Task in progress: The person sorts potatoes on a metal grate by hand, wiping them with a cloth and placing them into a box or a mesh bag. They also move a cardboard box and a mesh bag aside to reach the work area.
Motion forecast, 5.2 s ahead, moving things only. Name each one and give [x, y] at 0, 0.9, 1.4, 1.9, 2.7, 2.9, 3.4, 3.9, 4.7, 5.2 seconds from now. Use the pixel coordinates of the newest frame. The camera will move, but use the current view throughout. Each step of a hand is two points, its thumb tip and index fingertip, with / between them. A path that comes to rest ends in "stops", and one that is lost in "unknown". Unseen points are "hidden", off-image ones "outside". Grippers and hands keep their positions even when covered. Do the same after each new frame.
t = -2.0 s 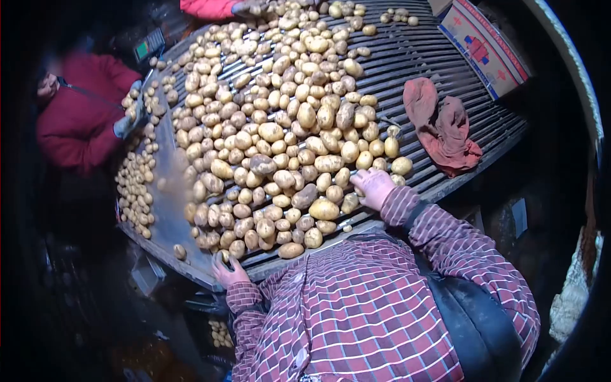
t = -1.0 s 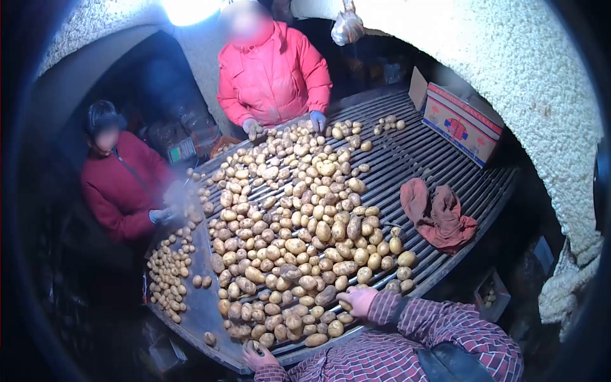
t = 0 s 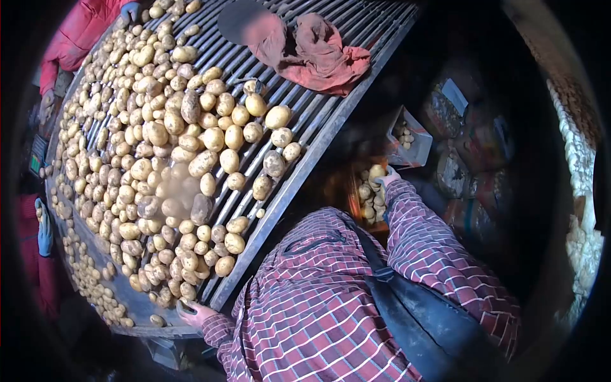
large oblong pale potato: hidden hidden hidden hidden hidden hidden [129, 265] [190, 280] [196, 227] [233, 206]
large dusty brown potato: hidden hidden [102, 243] [102, 243] [102, 243] [102, 243] [102, 243] [96, 240] [179, 227] [212, 209]
large round yellow potato: hidden hidden hidden hidden hidden hidden hidden hidden [114, 187] [121, 167]
left hand: [185, 300]/[178, 302] [187, 302]/[178, 302] [187, 304]/[177, 303] [189, 302]/[178, 298] [144, 247]/[119, 237] [142, 249]/[121, 231] [136, 273]/[115, 246] [106, 247]/[99, 236] [136, 215]/[130, 195] [146, 184]/[131, 164]
right hand: [375, 177]/[383, 169] [328, 90]/[329, 84] [202, 211]/[191, 204] [221, 278]/[207, 268] [225, 237]/[220, 222] [223, 237]/[218, 223] [178, 245]/[178, 228] [179, 262]/[177, 257] [203, 204]/[173, 202] [236, 191]/[203, 186]

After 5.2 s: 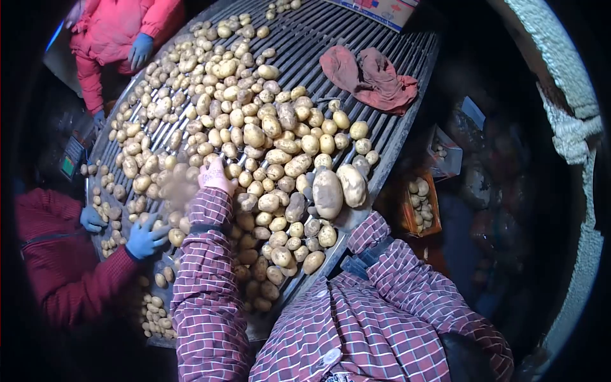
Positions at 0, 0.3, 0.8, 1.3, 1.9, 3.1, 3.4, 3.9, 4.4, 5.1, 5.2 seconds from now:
large oblong pale potato: [352, 185] [344, 205] [410, 236] hidden hidden hidden hidden hidden hidden hidden hidden
large dusty brown potato: [327, 193] [319, 209] [389, 247] [430, 211] hidden hidden hidden hidden hidden hidden hidden
large round yellow potato: [212, 162] [286, 184] [415, 215] hidden hidden hidden hidden hidden hidden hidden hidden
greenish potato: hidden hidden hidden hidden hidden hidden hidden [267, 236] [294, 298] [338, 249] [348, 241]
round pale potato: hidden hidden hidden hidden hidden hidden hidden [204, 285] [278, 278] [324, 225] [332, 218]
left hand: [237, 181]/[220, 162] [280, 189]/[274, 171] [420, 232]/[422, 200] [349, 238]/[354, 221] [287, 264]/[272, 245] [248, 289]/[236, 277] [237, 301]/[230, 292] [215, 287]/[198, 278] [278, 286]/[265, 273] [280, 199]/[272, 183] [302, 183]/[295, 157]
right hand: [357, 172]/[323, 172] [356, 186]/[327, 183] [423, 224]/[404, 216] [444, 221]/[437, 224] [392, 150]/[386, 143] [253, 204]/[249, 191] [226, 207]/[212, 189] [282, 238]/[269, 212] [275, 278]/[273, 274] [333, 229]/[315, 216] [343, 223]/[325, 205]

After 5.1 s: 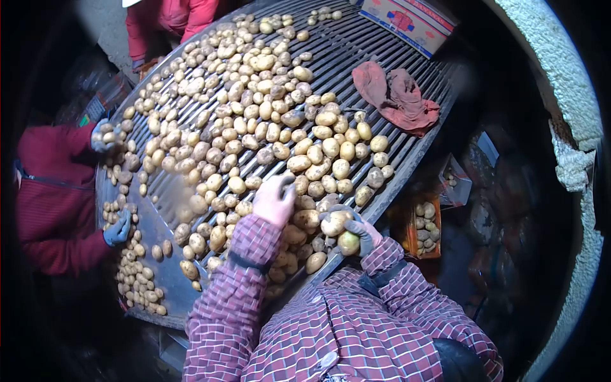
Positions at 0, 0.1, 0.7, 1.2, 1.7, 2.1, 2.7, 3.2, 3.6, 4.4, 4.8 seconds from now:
greenish potato: [348, 243] [358, 238] [375, 223] [370, 221] [377, 220] [431, 245] [422, 248] [477, 192] hidden hidden hidden
round pale potato: [334, 223] [343, 219] [356, 209] [351, 211] [356, 196] [421, 224] [441, 212] hidden hidden hidden hidden
dark blemished potato: [293, 117] [293, 117] [293, 117] [290, 111] [301, 140] [339, 171] [373, 232] [403, 229] [435, 259] [383, 372] hidden
left hand: [297, 191]/[292, 175] [320, 181]/[318, 156] [311, 174]/[304, 165] [302, 130]/[291, 111] [301, 153]/[296, 130] [338, 185]/[336, 157] [370, 243]/[374, 220] [398, 240]/[402, 217] [389, 238]/[397, 215] [385, 230]/[395, 212] [388, 239]/[398, 222]
right hand: [344, 226]/[328, 213] [355, 222]/[339, 205] [367, 206]/[353, 200] [360, 207]/[348, 202] [368, 195]/[356, 192] [435, 229]/[427, 223] [426, 239]/[423, 240] [455, 217]/[447, 207] [449, 257]/[438, 246] outside outside

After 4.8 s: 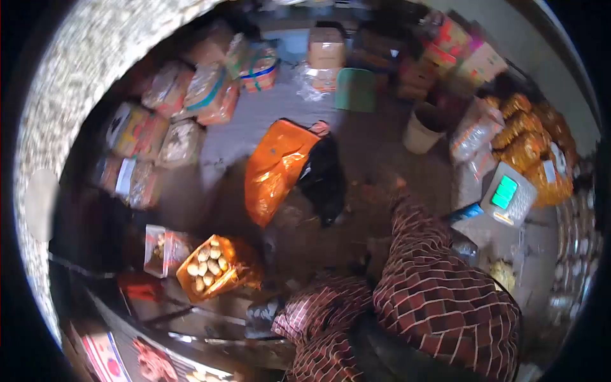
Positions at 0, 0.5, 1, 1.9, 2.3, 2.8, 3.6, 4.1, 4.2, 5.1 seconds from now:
left hand: [232, 345]/[216, 347] [241, 368]/[230, 374] outside outside outside outside outside outside outside outside
right hand: [385, 142]/[379, 146] [256, 235]/[263, 238] outside/[191, 381] outside outside [231, 316]/[228, 315] [218, 381]/[211, 379] outside outside outside

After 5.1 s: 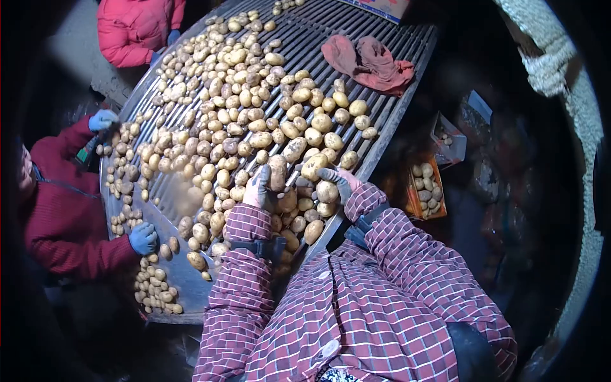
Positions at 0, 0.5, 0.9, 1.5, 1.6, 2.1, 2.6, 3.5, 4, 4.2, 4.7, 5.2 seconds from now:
oblong tan potato: [277, 173] [326, 222] hidden hidden hidden hidden hidden hidden hidden hidden hidden hidden
pair of yellow potatoes: [320, 178] [353, 191] [428, 201] hidden hidden hidden hidden hidden hidden hidden hidden hidden
smooth pale potato: hidden hidden hidden hidden hidden hidden [289, 218] [435, 181] hidden hidden hidden hidden
left hand: [264, 164]/[274, 162] [328, 188]/[330, 170] [323, 201]/[324, 189] [223, 256]/[218, 247] [235, 266]/[223, 254] [266, 273]/[239, 256] [244, 240]/[231, 219] [278, 229]/[273, 217] [261, 269]/[228, 251] [283, 256]/[252, 229] [267, 200]/[251, 176] [234, 283]/[215, 277]
right hand: [317, 170]/[307, 168] [359, 185]/[343, 178] [426, 190]/[429, 187] [417, 209]/[425, 203] [419, 194]/[425, 190] [286, 249]/[276, 240] [294, 227]/[282, 217] [443, 172]/[438, 172] [352, 200]/[346, 175] [320, 227]/[306, 200] [334, 152]/[327, 134] [313, 234]/[307, 221]

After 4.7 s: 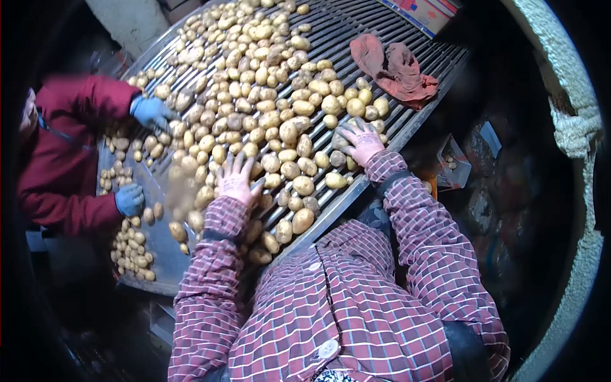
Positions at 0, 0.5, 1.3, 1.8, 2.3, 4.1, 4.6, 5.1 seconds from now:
long muddy potato: hidden [211, 242] [204, 232] [286, 211] [463, 158] hidden hidden hidden
oval golden potato: hidden [302, 221] [306, 213] [305, 224] [461, 180] hidden hidden hidden
left hand: [263, 183]/[252, 156] [212, 261]/[194, 251] [186, 239]/[201, 219] [275, 211]/[273, 207] [273, 202]/[274, 196] [242, 193]/[228, 168] [243, 192]/[228, 168] [187, 132]/[180, 121]
right hand: [341, 149]/[338, 130] [303, 228]/[300, 213] [306, 185]/[292, 200] [302, 221]/[287, 205] [472, 176]/[463, 171] [320, 115]/[330, 102] [305, 102]/[301, 95] [254, 155]/[236, 151]

